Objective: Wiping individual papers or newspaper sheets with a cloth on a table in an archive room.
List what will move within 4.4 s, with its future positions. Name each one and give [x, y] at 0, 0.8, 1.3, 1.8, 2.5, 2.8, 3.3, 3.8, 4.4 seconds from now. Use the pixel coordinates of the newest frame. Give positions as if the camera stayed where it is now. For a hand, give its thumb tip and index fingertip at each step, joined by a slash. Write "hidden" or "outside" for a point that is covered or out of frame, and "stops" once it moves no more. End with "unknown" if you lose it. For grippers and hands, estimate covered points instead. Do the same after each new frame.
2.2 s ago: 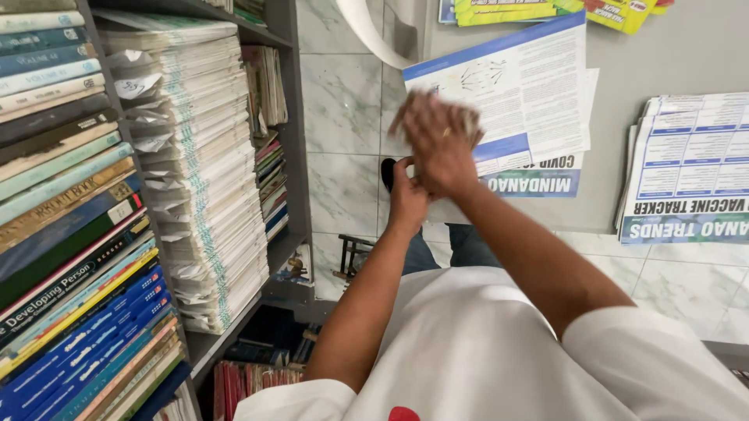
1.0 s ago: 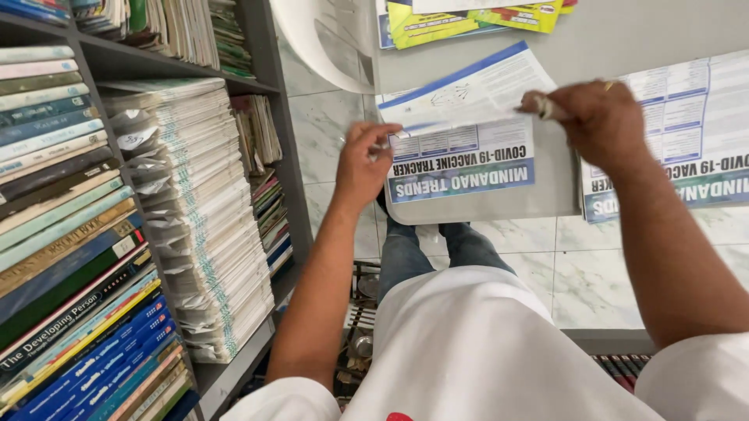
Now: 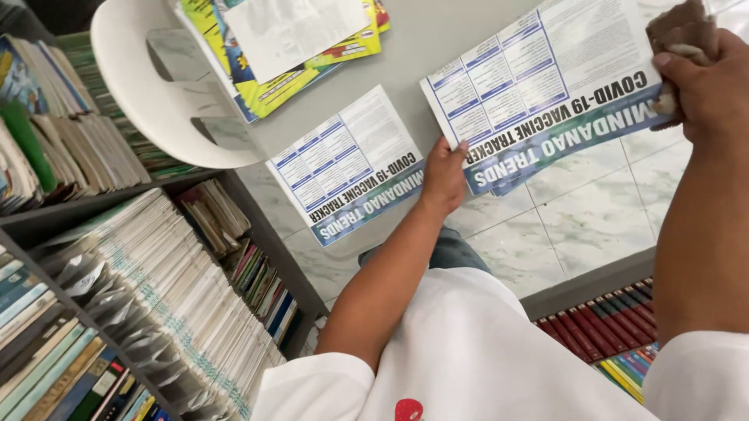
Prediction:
brown floral cloth: [683, 49] [381, 111] [396, 165] [323, 185] [404, 142] [351, 209] [470, 98] [431, 113] [406, 131]
folded Mindanao Trends newspaper: [544, 94] [520, 135] stops
folded Mindanao Trends newspaper: [349, 166] [349, 166] [349, 166] [349, 166] [349, 166] [349, 166] [339, 190] [376, 208] [386, 184]
left hand: [463, 146]/[467, 133] [313, 200]/[273, 174] [314, 197]/[276, 173] [273, 192]/[272, 171] [283, 184]/[275, 174] [282, 184]/[282, 179] [270, 234]/[274, 222] [318, 250]/[299, 223] [330, 251]/[324, 232]
right hand: [667, 58]/[681, 40] [356, 113]/[371, 118] [367, 190]/[362, 167] [293, 220]/[276, 201] [377, 163]/[370, 139] [331, 234]/[310, 226] [470, 116]/[449, 81] [435, 129]/[408, 95] [421, 158]/[388, 133]

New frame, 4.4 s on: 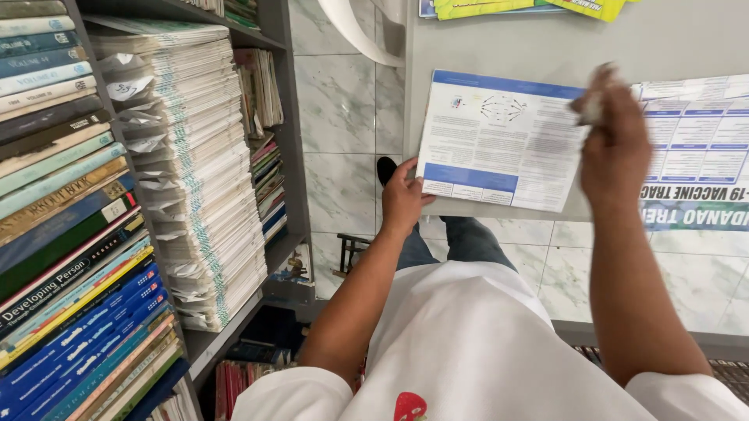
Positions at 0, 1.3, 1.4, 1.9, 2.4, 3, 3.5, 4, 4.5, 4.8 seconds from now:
brown floral cloth: [597, 96] [506, 174] [531, 170] outside outside outside [680, 23] stops
folded Mindanao Trends newspaper: [503, 143] [499, 132] [491, 125] [603, 96] [681, 130] [680, 149] hidden hidden hidden hidden
stack of Mindanao Trends newspapers: [698, 154] [698, 154] [698, 154] [698, 154] [698, 154] [713, 141] [693, 140] [582, 159] [517, 170] [513, 152]
left hand: [420, 182]/[419, 160] [412, 171]/[406, 143] [404, 157]/[400, 122] [522, 90]/[499, 13] [590, 156]/[583, 160] [610, 208]/[589, 217] [599, 193]/[596, 189] [547, 203]/[543, 207] [496, 211]/[482, 185] [446, 213]/[438, 183]
right hand: [607, 131]/[607, 85] [472, 200]/[477, 158] [509, 184]/[508, 154] [746, 129]/outside outside outside outside [638, 164]/[683, 143] [552, 186]/[560, 185] [523, 148]/[529, 125]

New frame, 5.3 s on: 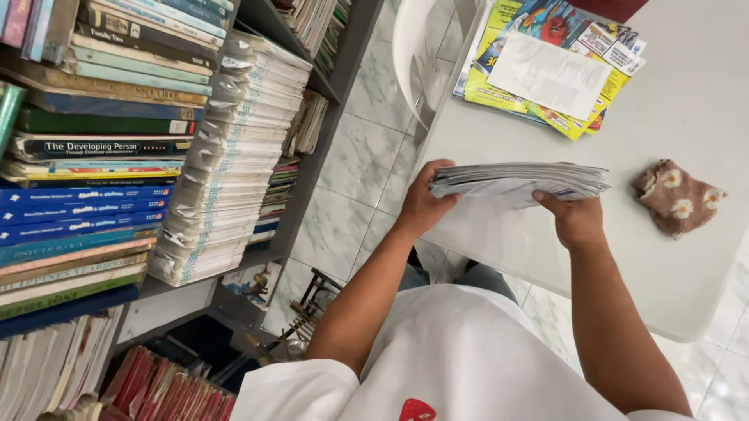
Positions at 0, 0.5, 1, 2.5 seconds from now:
stack of Mindanao Trends newspapers: [517, 185] [499, 179] [502, 175] [463, 154]
left hand: [460, 199]/[453, 165] [463, 185]/[441, 165] [450, 203]/[443, 193] [412, 199]/[407, 196]
right hand: [533, 204]/[548, 177] [511, 191]/[529, 177] [513, 183]/[527, 163] [480, 180]/[489, 175]

